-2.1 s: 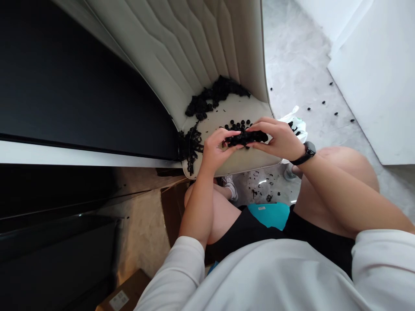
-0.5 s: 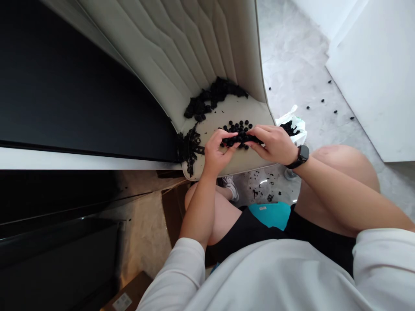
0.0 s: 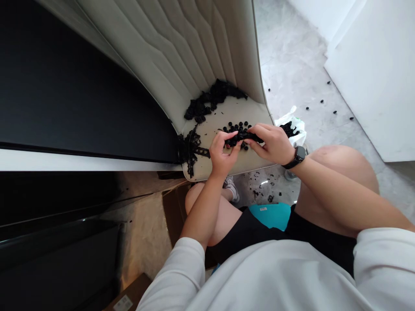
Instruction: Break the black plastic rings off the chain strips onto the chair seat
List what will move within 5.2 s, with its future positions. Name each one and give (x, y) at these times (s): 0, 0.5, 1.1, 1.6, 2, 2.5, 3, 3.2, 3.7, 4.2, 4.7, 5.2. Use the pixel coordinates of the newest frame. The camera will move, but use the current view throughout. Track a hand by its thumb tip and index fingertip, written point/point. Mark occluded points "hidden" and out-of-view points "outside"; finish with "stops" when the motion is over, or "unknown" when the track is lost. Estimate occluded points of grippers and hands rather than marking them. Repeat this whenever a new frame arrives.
black plastic chain strip: (244, 136) (249, 130) (247, 130) (247, 126) (246, 124) (249, 120) (248, 124) (246, 126) (250, 126) (248, 126) (251, 125) (258, 124)
left hand: (241, 141)/(238, 134) (242, 136)/(233, 119) (239, 132)/(240, 122) (246, 141)/(245, 133) (242, 139)/(250, 134) (237, 136)/(247, 136) (241, 138)/(248, 138) (240, 136)/(247, 134) (239, 137)/(247, 132) (247, 142)/(249, 139) (247, 139)/(247, 141) (252, 143)/(248, 136)
right hand: (246, 141)/(246, 137) (250, 138)/(246, 124) (255, 128)/(251, 113) (271, 118)/(255, 96) (255, 148)/(246, 106) (260, 133)/(249, 121) (252, 138)/(242, 127) (251, 141)/(245, 131) (246, 147)/(244, 119) (247, 140)/(242, 121) (268, 115)/(247, 115) (291, 102)/(251, 118)

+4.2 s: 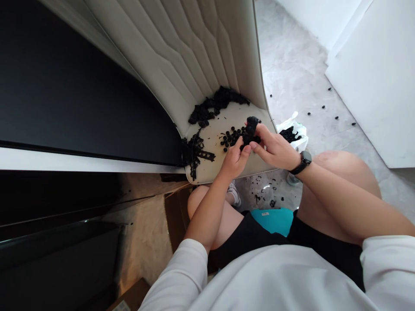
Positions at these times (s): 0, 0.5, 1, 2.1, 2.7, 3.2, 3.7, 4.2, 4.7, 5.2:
black plastic chain strip: (250, 131) (254, 130) (260, 129) (242, 157) (251, 145) (267, 143) (267, 142) (273, 141) (285, 137) (292, 136)
left hand: (250, 147)/(252, 144) (249, 143)/(249, 145) (255, 147)/(251, 140) (212, 137)/(234, 135) (238, 133)/(254, 141) (272, 158)/(257, 163) (266, 152)/(255, 157) (268, 154)/(264, 153) (267, 151)/(257, 152) (262, 148)/(257, 151)
right hand: (250, 145)/(245, 126) (270, 121)/(249, 120) (291, 110)/(254, 124) (250, 160)/(240, 152) (257, 143)/(249, 130) (264, 123)/(271, 134) (274, 114)/(265, 138) (289, 109)/(266, 139) (300, 107)/(276, 137) (297, 110)/(271, 142)

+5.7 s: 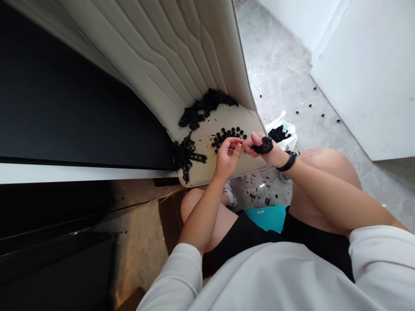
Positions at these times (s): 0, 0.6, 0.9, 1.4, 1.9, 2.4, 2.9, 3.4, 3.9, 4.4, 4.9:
black plastic chain strip: (263, 147) (245, 156) (245, 153) (246, 148) (245, 147) (240, 144) (242, 147) (241, 150) (241, 152) (240, 159) (237, 164)
left hand: (242, 144)/(242, 142) (253, 171)/(251, 152) (249, 164)/(245, 148) (250, 157)/(237, 151) (248, 154)/(239, 148) (242, 152)/(239, 137) (243, 158)/(242, 150) (243, 153)/(246, 153) (244, 155)/(248, 153) (244, 154)/(245, 154) (244, 157)/(240, 160)
right hand: (253, 130)/(258, 153) (242, 158)/(245, 161) (243, 155)/(241, 157) (244, 149)/(240, 145) (247, 146)/(241, 141) (248, 150)/(239, 141) (244, 143)/(244, 132) (247, 129)/(248, 143) (241, 140)/(249, 154) (236, 146)/(251, 153) (235, 151)/(248, 157)

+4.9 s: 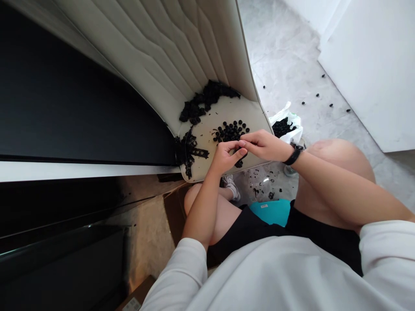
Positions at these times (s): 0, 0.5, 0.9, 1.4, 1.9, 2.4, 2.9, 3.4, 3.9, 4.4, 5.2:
black plastic chain strip: (239, 158) (239, 158) (239, 157) (241, 156) (243, 147) (252, 147) (252, 145) (250, 149) (254, 152) (246, 150) (244, 155)
small black plastic ring: hidden hidden hidden hidden (218, 150) (206, 130) hidden hidden hidden hidden hidden
left hand: (247, 151)/(243, 154) (241, 148)/(244, 152) (239, 147)/(241, 147) (240, 143)/(233, 155) (216, 143)/(227, 157) (209, 129)/(209, 124) (210, 133)/(212, 132) (203, 129)/(207, 128) (259, 154)/(259, 150) (257, 153)/(244, 149) (257, 155)/(252, 153)
right hand: (237, 145)/(251, 151) (236, 145)/(250, 153) (238, 139)/(249, 149) (236, 140)/(247, 149) (247, 125)/(248, 139) (261, 115)/(253, 132) (259, 116)/(256, 131) (254, 125)/(265, 137) (254, 141)/(265, 144) (252, 139)/(258, 142) (242, 149)/(260, 152)

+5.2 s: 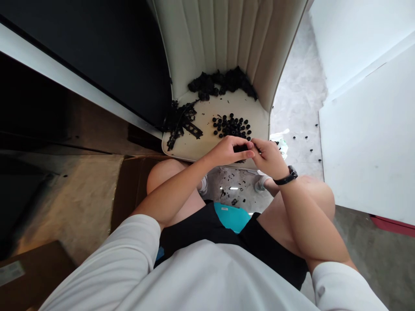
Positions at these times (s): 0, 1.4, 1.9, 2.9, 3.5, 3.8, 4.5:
black plastic chain strip: (242, 150) (243, 147) (243, 151) (246, 157) (253, 154) (255, 155) (269, 166)
left hand: (256, 155)/(248, 153) (250, 147)/(250, 140) (252, 152)/(251, 142) (248, 155)/(237, 155) (248, 142)/(245, 142) (247, 142)/(242, 147) (245, 154)/(233, 166)
right hand: (245, 143)/(257, 155) (256, 135)/(252, 146) (252, 136)/(247, 146) (244, 147)/(248, 161) (242, 148)/(242, 154) (244, 147)/(247, 158) (255, 166)/(258, 176)

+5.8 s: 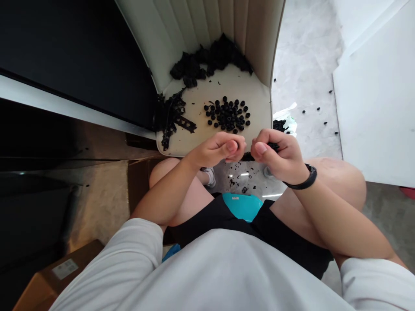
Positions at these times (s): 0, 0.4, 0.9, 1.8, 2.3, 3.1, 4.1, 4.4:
black plastic chain strip: (268, 149) (271, 136) (282, 116) (273, 105) (280, 97) (275, 107) (249, 131) (251, 128)
left hand: (239, 145)/(232, 157) (239, 140)/(240, 131) (220, 105)/(219, 103) (218, 94)/(221, 94) (222, 98)/(223, 97) (230, 101)/(235, 93) (247, 129)/(259, 125) (248, 127)/(256, 122)
right hand: (256, 145)/(261, 155) (255, 130)/(256, 141) (267, 109)/(267, 119) (284, 91)/(262, 92) (269, 104)/(272, 70) (315, 86)/(255, 88) (316, 88)/(252, 94) (290, 101)/(252, 104)

